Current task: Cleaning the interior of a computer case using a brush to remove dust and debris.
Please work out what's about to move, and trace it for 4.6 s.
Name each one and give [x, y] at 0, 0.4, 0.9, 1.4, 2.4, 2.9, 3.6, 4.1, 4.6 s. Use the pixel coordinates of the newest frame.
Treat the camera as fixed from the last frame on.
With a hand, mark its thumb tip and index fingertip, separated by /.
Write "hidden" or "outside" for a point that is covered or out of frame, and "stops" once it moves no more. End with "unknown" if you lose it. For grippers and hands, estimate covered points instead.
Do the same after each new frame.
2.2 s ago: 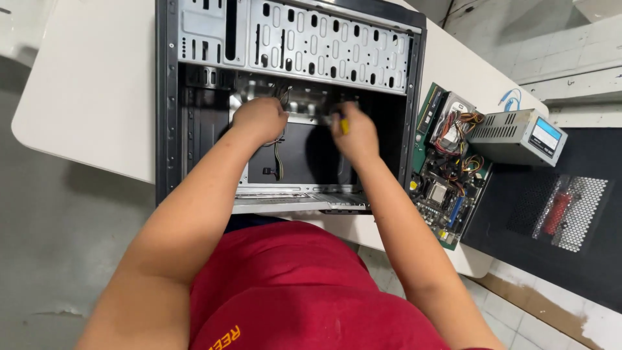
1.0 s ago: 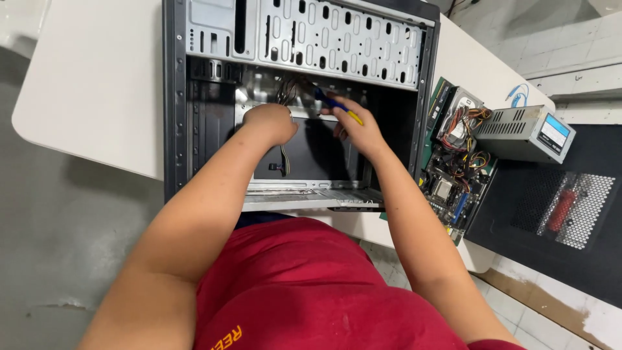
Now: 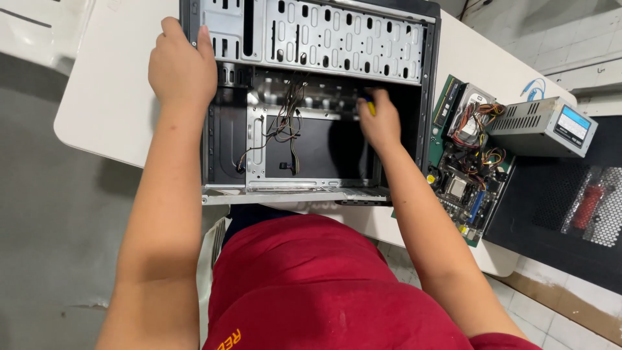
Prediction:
blue and yellow paintbrush: [365, 101] [338, 104] [365, 95] [362, 102] [358, 104] [339, 79] [284, 65] [418, 59] [371, 47]
right hand: [361, 101]/[368, 91] [336, 110]/[336, 99] [361, 98]/[366, 94] [354, 117]/[358, 108] [352, 121]/[353, 109] [348, 88]/[346, 78] [281, 80]/[277, 69] [419, 53]/[415, 58] [377, 51]/[370, 44]

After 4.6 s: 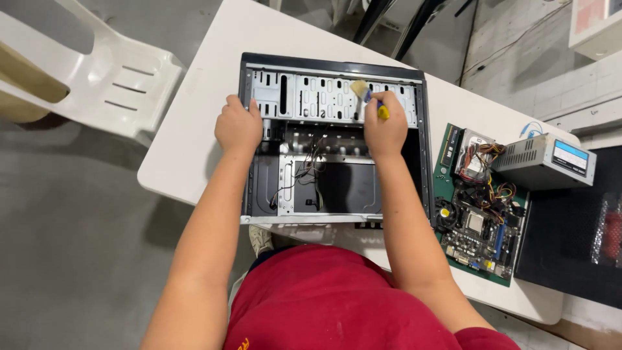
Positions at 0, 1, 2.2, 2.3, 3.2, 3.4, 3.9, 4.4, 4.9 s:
blue and yellow paintbrush: [370, 99] [315, 87] [294, 89] [293, 101] [296, 100] [296, 103] [302, 92] [304, 101] [290, 173]
right hand: [375, 102]/[369, 98] [334, 82]/[324, 81] [307, 86]/[300, 85] [306, 90]/[299, 92] [310, 89]/[303, 93] [309, 91]/[302, 94] [318, 86]/[310, 87] [319, 89]/[312, 93] [292, 164]/[290, 164]

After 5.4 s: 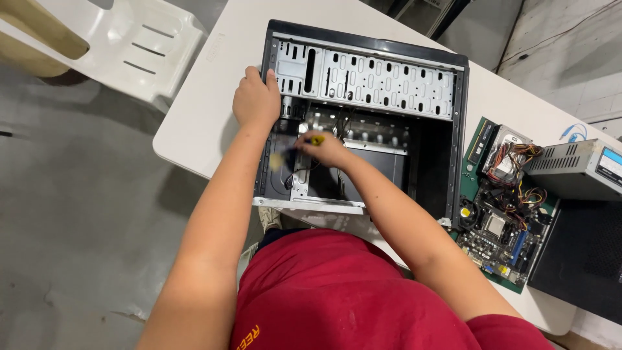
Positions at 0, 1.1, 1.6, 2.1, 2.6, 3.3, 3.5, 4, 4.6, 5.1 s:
blue and yellow paintbrush: [294, 151] [302, 140] [298, 152] [291, 152] [292, 153] [296, 143] [294, 152] [297, 168] [334, 178] [351, 153]
right hand: [300, 147]/[296, 142] [304, 144]/[302, 141] [300, 148]/[299, 146] [292, 160]/[289, 160] [294, 150]/[291, 151] [302, 144]/[294, 141] [296, 157]/[290, 154] [302, 161]/[293, 168] [330, 179]/[328, 182] [352, 157]/[348, 155]

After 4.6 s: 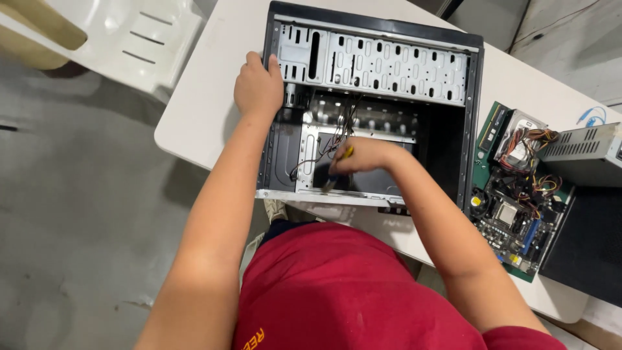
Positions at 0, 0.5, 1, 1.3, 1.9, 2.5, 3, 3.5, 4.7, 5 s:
blue and yellow paintbrush: [337, 170] [355, 144] [375, 161] [370, 143] [354, 153] [362, 146] [352, 178] [347, 156] [348, 147] [342, 166]
bundle of thin case wires: [339, 133] [339, 133] [358, 134] [359, 125] [344, 125] [371, 119] [360, 116] [361, 120] [363, 118] [363, 115]
left hand: [271, 58]/[262, 65] [270, 56]/[260, 63] [343, 161]/[329, 153] [355, 183]/[335, 142] [315, 134]/[311, 134] [348, 135]/[344, 138] [352, 128]/[349, 134] stops
right hand: [333, 171]/[331, 174] [356, 148]/[351, 146] [375, 151]/[372, 157] [373, 132]/[370, 136] [357, 155]/[353, 152] [369, 135]/[373, 130] [360, 176]/[361, 171] [356, 158]/[356, 155] [357, 150]/[357, 150] [354, 158]/[351, 154]

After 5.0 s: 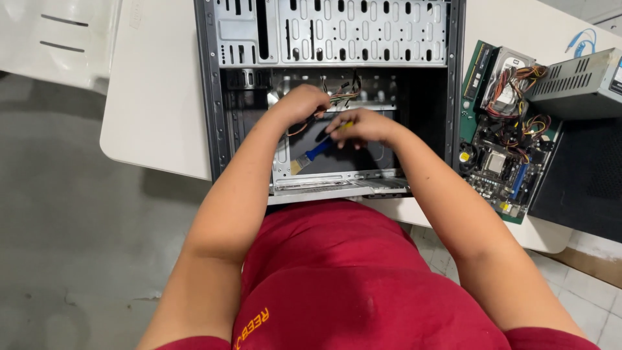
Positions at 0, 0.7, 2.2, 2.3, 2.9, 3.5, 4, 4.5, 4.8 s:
blue and yellow paintbrush: [320, 148] [359, 146] [388, 131] [383, 126] [312, 144] [315, 140] [322, 139] [344, 139] [348, 141]
left hand: [329, 107]/[324, 113] [333, 103]/[316, 99] [321, 100]/[311, 100] [321, 99]/[312, 100] [320, 100]/[311, 99] [316, 103]/[308, 103] stops
right hand: [331, 137]/[328, 132] [345, 154]/[349, 142] [379, 125]/[389, 121] [375, 124]/[382, 116] [331, 164]/[324, 161] [321, 162]/[318, 162] [327, 161]/[327, 161] [348, 162]/[337, 155] [343, 171]/[340, 159]

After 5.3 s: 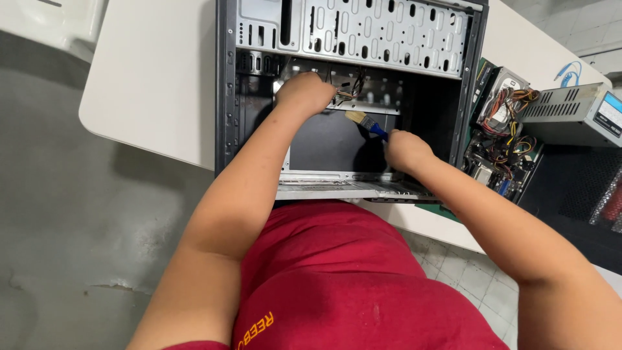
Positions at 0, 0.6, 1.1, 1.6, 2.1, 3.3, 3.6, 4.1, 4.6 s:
blue and yellow paintbrush: [378, 130] [392, 125] [334, 126] [318, 128] [320, 129] [343, 128] [344, 129] [419, 95] [403, 96]
right hand: [393, 151]/[394, 143] [400, 143]/[405, 149] [345, 141]/[349, 145] [328, 143]/[330, 145] [331, 143]/[332, 147] [353, 141]/[355, 147] [350, 148]/[352, 153] [423, 106]/[433, 113] [408, 112]/[409, 115]

